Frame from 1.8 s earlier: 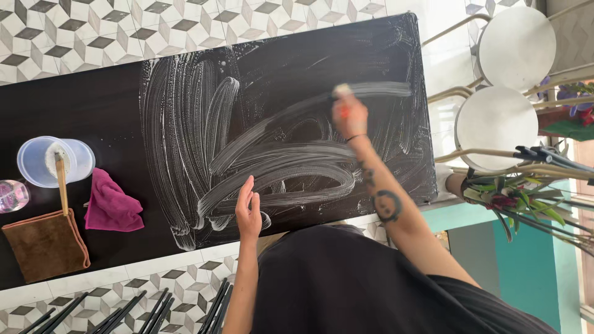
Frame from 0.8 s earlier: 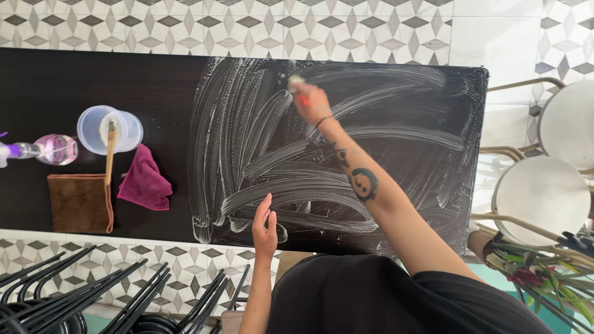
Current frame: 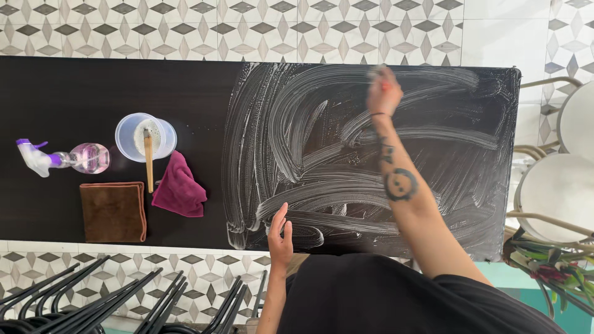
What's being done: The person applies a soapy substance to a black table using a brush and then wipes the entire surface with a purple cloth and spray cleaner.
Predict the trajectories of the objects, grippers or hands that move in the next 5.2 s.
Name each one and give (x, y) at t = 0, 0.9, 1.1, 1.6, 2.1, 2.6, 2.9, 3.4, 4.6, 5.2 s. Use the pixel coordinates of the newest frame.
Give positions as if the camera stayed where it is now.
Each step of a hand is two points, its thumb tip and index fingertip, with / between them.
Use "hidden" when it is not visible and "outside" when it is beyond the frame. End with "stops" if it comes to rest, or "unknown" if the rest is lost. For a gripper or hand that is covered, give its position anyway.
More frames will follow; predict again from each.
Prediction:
red-handled brush: (383, 82) (400, 107) (380, 116) (335, 145) (303, 161) (459, 167) (357, 194) (365, 233) (511, 256) (373, 220)
left hand: (288, 222)/(285, 206) (263, 218)/(265, 201) (264, 218)/(266, 201) (258, 220)/(260, 203) (258, 224)/(260, 208) (264, 244)/(264, 226) (269, 254)/(269, 237) (281, 268)/(282, 250) (293, 282)/(295, 264) (305, 280)/(308, 262)
right hand: (380, 76)/(380, 67) (393, 100)/(397, 93) (374, 115)/(374, 104) (335, 148)/(323, 140) (301, 168)/(291, 155) (458, 164)/(457, 159) (353, 206)/(353, 194) (369, 248)/(367, 232) (513, 258)/(516, 251) (375, 232)/(377, 225)

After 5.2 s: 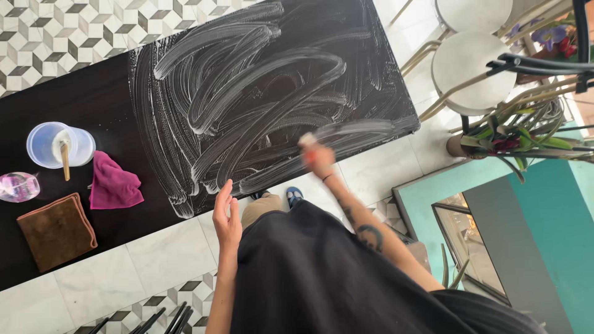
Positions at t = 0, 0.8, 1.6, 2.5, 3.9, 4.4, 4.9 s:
red-handled brush: (309, 150) (242, 186) (187, 172) (137, 144) (42, 127) stops
purple cloth: (113, 185) (113, 185) (113, 185) (113, 185) (123, 175) (110, 196) (119, 192)
left hand: (234, 198)/(230, 181) (214, 217)/(206, 201) (133, 217)/(126, 203) (104, 200)/(101, 187) (67, 139)/(66, 136) (106, 194)/(116, 190) (103, 197)/(106, 192)
right hand: (305, 152)/(304, 144) (239, 190)/(231, 183) (186, 174)/(179, 165) (141, 139)/(146, 132) (136, 183)/(149, 159) (120, 190)/(118, 179) (146, 181)/(151, 171)

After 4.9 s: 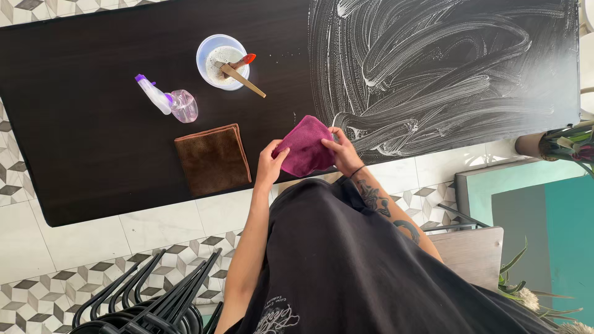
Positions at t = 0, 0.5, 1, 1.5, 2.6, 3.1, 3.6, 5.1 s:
purple cloth: (305, 147) (314, 140) (342, 195) (339, 186) (299, 116) outside (352, 2) (373, 25)
left hand: (289, 149)/(287, 144) (310, 148)/(304, 135) (337, 189)/(338, 174) (325, 177)/(311, 165) (316, 109)/(289, 100) (314, 8)/outside (354, 38)/outside (292, 106)/(276, 86)
right hand: (325, 140)/(325, 131) (324, 155)/(323, 133) (343, 197)/(342, 155) (343, 178)/(338, 176) (409, 191)/(412, 189) (407, 213)/(409, 217) (415, 100)/(426, 85) (379, 28)/(380, 15)

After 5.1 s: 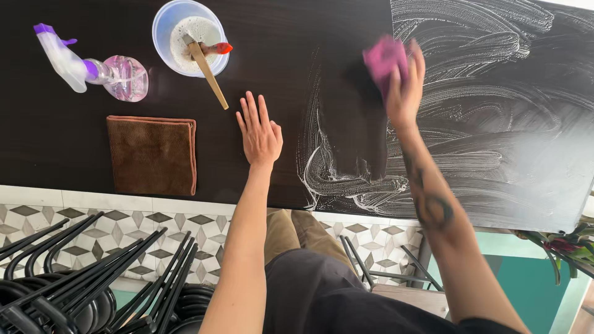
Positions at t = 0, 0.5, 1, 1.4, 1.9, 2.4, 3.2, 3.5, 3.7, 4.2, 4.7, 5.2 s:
purple cloth: (388, 67) (301, 136) (447, 178) (448, 179) (396, 175) (334, 173) (339, 177) (323, 169) (349, 172) (464, 187) (559, 198) (526, 194)
left hand: (272, 122)/(257, 95) (249, 122)/(235, 99) (256, 119)/(242, 97) (259, 116)/(247, 92) (261, 115)/(249, 92) (258, 114)/(244, 92) (355, 188)/(368, 179) (335, 170)/(336, 150) (362, 174)/(361, 155) (477, 190)/(480, 171) (580, 206)/(574, 183) (457, 186)/(457, 172)
right hand: (396, 69)/(402, 53) (305, 154)/(280, 143) (455, 191)/(448, 186) (478, 181)/(482, 168) (426, 173)/(420, 166) (344, 209)/(332, 202) (427, 182)/(437, 171) (464, 243)/(465, 235) (476, 265)/(473, 258) (560, 252)/(548, 241) (578, 262)/(568, 252) (524, 181)/(536, 214)

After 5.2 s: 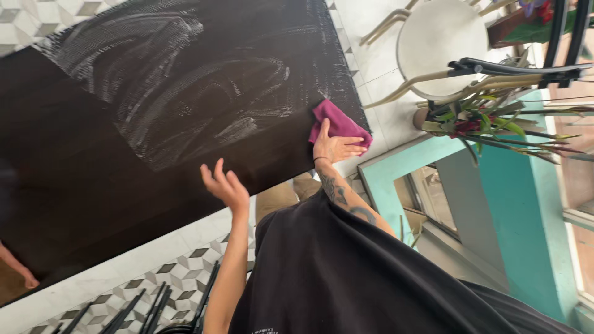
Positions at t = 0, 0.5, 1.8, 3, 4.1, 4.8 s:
purple cloth: (340, 129) (326, 79) outside (38, 38) (304, 118) (126, 30)
left hand: (229, 172)/(220, 161) (213, 152)/(190, 140) (216, 141)/(191, 128) (211, 149)/(187, 134) (214, 167)/(205, 160) (216, 165)/(207, 158)
right hand: (326, 119)/(363, 140) (303, 88)/(342, 62) (176, 2)/outside (46, 67)/(16, 49) (309, 112)/(316, 99) (118, 46)/(101, 19)

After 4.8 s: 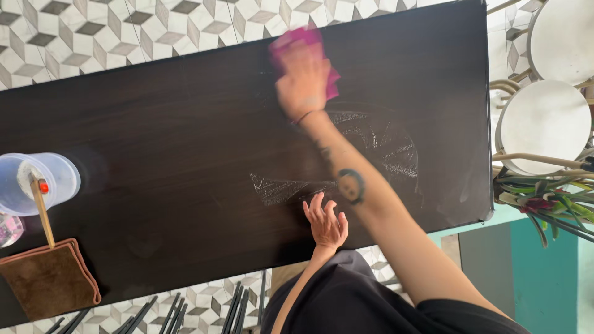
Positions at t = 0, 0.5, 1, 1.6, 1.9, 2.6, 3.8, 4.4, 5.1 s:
purple cloth: (304, 65) (307, 113) (421, 189) (278, 139) (266, 195) (405, 215) (203, 227) (212, 221) (180, 282)
left hand: (343, 212)/(333, 201) (340, 211)/(330, 200) (346, 207)/(335, 196) (246, 236)/(235, 225) (243, 237)/(230, 228) (250, 245)/(235, 239) (174, 252)/(169, 242) (207, 233)/(205, 208) (168, 277)/(162, 264)
right hand: (287, 78)/(285, 50) (309, 137)/(302, 132) (413, 184)/(420, 167) (261, 158)/(255, 141) (263, 223)/(264, 219) (382, 204)/(399, 194) (201, 239)/(191, 220) (217, 229)/(221, 216) (192, 278)/(187, 257)

